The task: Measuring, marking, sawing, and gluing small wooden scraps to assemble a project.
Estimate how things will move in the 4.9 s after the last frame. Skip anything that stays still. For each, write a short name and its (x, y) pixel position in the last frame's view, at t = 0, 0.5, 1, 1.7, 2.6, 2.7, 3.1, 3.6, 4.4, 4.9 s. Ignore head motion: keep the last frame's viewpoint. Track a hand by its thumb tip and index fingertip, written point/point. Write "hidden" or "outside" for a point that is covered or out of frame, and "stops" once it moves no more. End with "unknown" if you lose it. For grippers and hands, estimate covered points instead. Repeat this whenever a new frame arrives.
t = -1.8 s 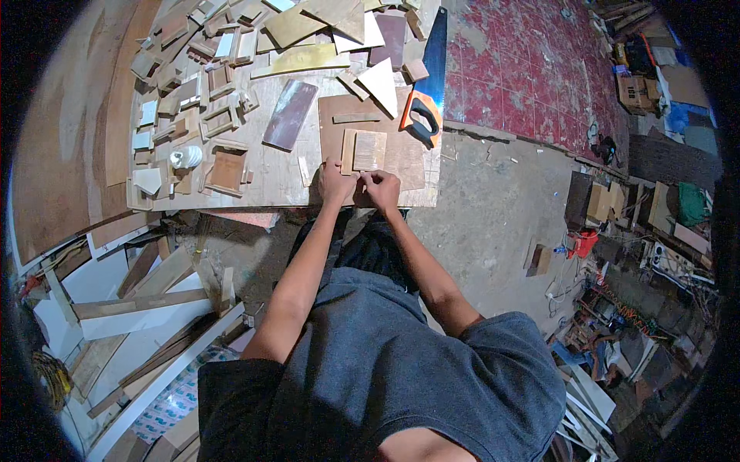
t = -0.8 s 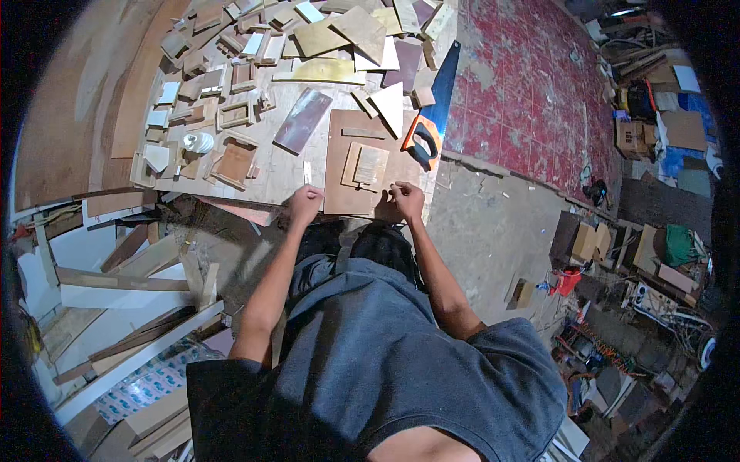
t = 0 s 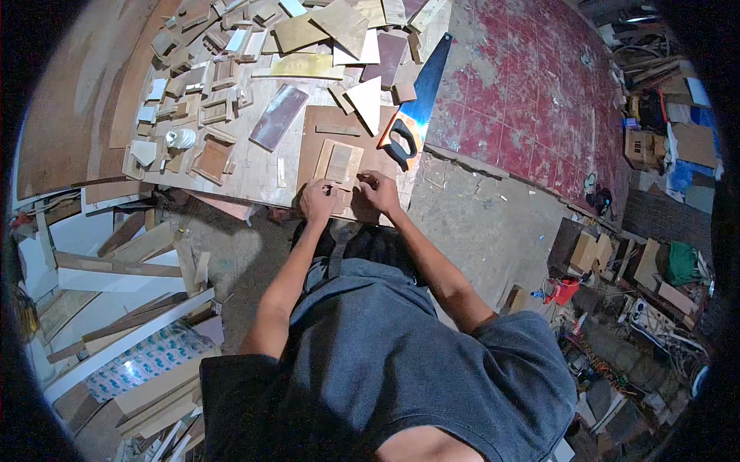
flat white wood strip: (281, 173) (281, 173) (281, 173) (281, 173) (281, 173) (281, 173) (281, 173) (281, 173) (295, 175) (324, 201)
left hand: (335, 188)/(328, 184) (334, 188)/(329, 183) (335, 186)/(328, 183) (333, 183)/(325, 183) (334, 187)/(330, 185) (335, 187)/(331, 185) (315, 201)/(310, 192) (280, 191)/(279, 188) (290, 177)/(294, 175) (329, 205)/(328, 190)
right hand: (362, 183)/(364, 171) (351, 183)/(354, 172) (351, 183)/(355, 171) (350, 182)/(354, 171) (351, 183)/(355, 172) (351, 183)/(354, 173) (367, 182)/(370, 171) (364, 195)/(364, 193) (350, 187)/(351, 186) (350, 199)/(350, 190)

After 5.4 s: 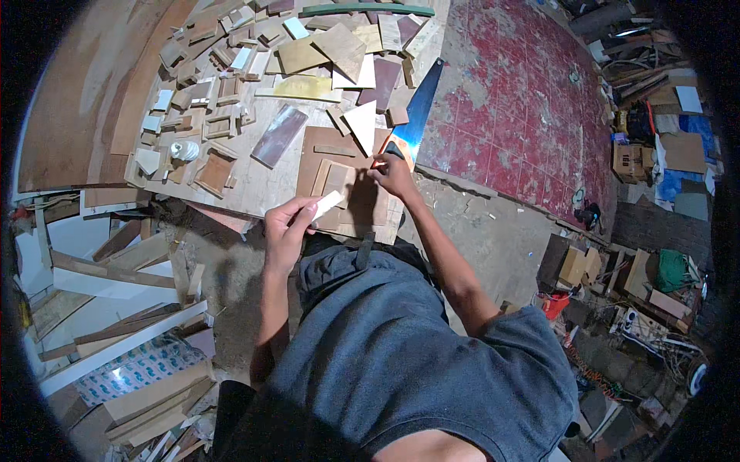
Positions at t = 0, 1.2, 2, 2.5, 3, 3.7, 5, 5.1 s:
hand saw with orange and black handle: (410, 125) (414, 124) (415, 121) (430, 120) (464, 188) (425, 192) (419, 194) (419, 194)
flat white wood strip: (323, 206) (337, 218) (326, 240) (337, 232) (391, 203) (404, 190) (396, 197) (396, 197)
left hand: (315, 206)/(323, 201) (340, 215)/(338, 211) (327, 238)/(325, 233) (339, 230)/(339, 224) (389, 203)/(390, 199) (399, 193)/(400, 188) (380, 171)/(378, 163) (380, 173)/(378, 164)
right hand: (370, 168)/(375, 159) (374, 173)/(382, 159) (393, 169)/(395, 154) (412, 170)/(412, 158) (458, 208)/(465, 210) (413, 204)/(417, 204) (404, 202)/(409, 203) (402, 202)/(408, 203)

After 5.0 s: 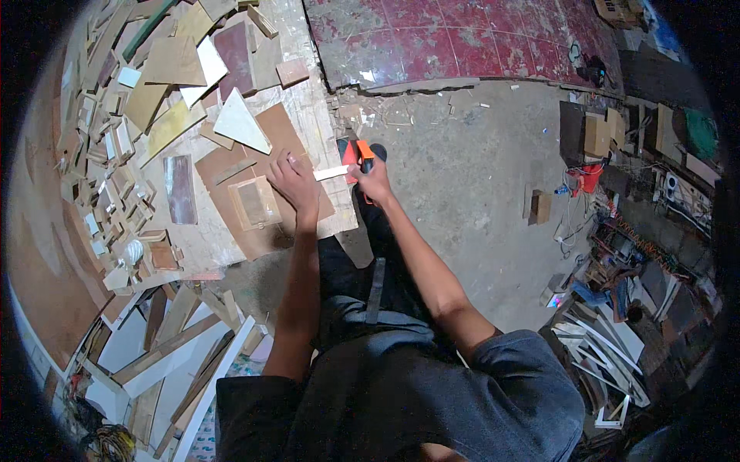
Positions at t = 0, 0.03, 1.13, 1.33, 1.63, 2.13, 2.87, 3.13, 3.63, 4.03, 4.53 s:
hand saw with orange and black handle: (361, 150) (360, 150) (365, 151) (367, 155) (373, 162) (371, 159) (364, 160) (364, 158) (367, 157) (375, 163) (363, 188)
flat white wood strip: (332, 173) (331, 173) (338, 172) (337, 176) (346, 181) (340, 180) (342, 180) stops
left hand: (294, 157)/(287, 148) (296, 158)/(289, 149) (330, 176)/(309, 159) (333, 199)/(315, 177) (323, 205)/(308, 183) (319, 193)/(306, 176) (323, 161)/(325, 139) (324, 159)/(323, 138) stops
right hand: (350, 166)/(358, 162) (348, 168)/(356, 164) (354, 169)/(365, 165) (356, 173)/(367, 171) (363, 178)/(375, 176) (354, 175)/(367, 171) (350, 184)/(359, 172) (350, 179)/(362, 169) (351, 180)/(362, 169) (368, 182)/(372, 186) (370, 225)/(370, 233)

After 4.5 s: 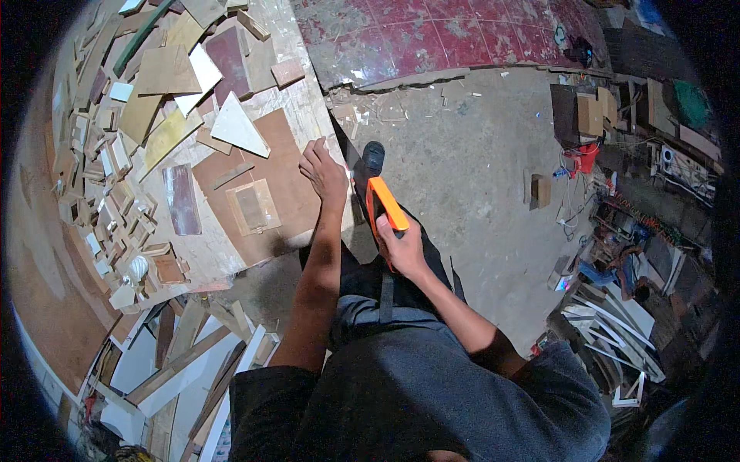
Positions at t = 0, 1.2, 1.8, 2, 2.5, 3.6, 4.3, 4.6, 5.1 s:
hand saw with orange and black handle: (368, 181) (354, 193) (358, 180) (360, 178) (369, 179) (360, 181) (352, 178) (360, 183) (356, 197)
right hand: (378, 218)/(378, 226) (353, 230)/(356, 227) (354, 207)/(358, 215) (356, 203)/(360, 209) (367, 202)/(371, 206) (360, 215)/(371, 220) (354, 208)/(366, 214) (359, 220)/(369, 223) (356, 230)/(365, 233)

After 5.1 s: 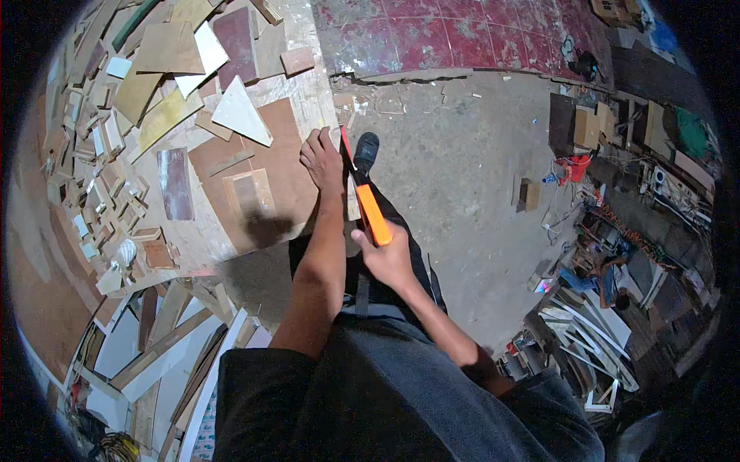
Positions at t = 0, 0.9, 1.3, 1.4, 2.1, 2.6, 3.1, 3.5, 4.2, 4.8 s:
hand saw with orange and black handle: (361, 194) (361, 177) (358, 173) (361, 174) (358, 182) (388, 139) (357, 152) (357, 149) (353, 147) (356, 153)
right hand: (359, 227)/(367, 231) (351, 205)/(361, 208) (349, 200)/(359, 200) (350, 202)/(361, 204) (351, 208)/(357, 208) (369, 164)/(374, 167) (351, 166)/(352, 174) (349, 166)/(351, 172) (349, 167)/(352, 166) (347, 170)/(350, 174)

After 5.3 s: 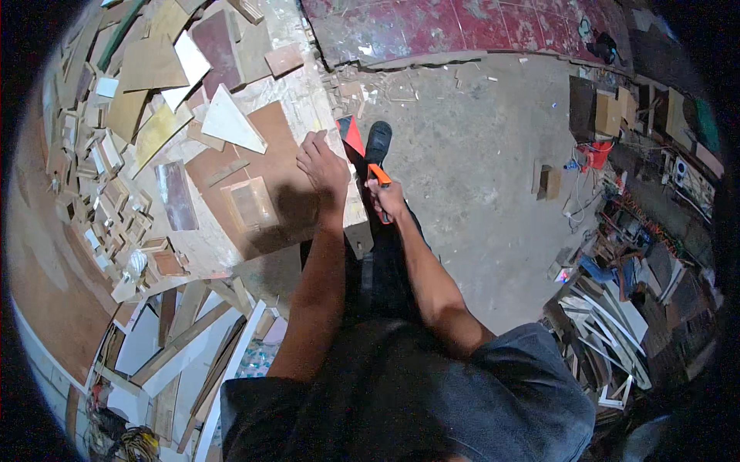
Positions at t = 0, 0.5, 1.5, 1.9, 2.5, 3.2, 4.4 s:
hand saw with orange and black handle: (371, 173) (360, 156) (386, 159) (381, 159) (377, 179) (399, 179) (368, 175)
flat white wood strip: (352, 167) (351, 167) hidden hidden (352, 193) (334, 152) (343, 154)
left hand: (327, 151)/(322, 132) (329, 151)/(323, 131) (329, 152)/(324, 131) (330, 168)/(329, 154) (353, 190)/(357, 184) (338, 149)/(342, 141) (343, 149)/(342, 140)
right hand: (365, 183)/(366, 189) (351, 164)/(352, 169) (380, 170)/(380, 179) (381, 183)/(382, 187) (379, 202)/(372, 202) (393, 190)/(391, 199) (374, 203)/(381, 217)

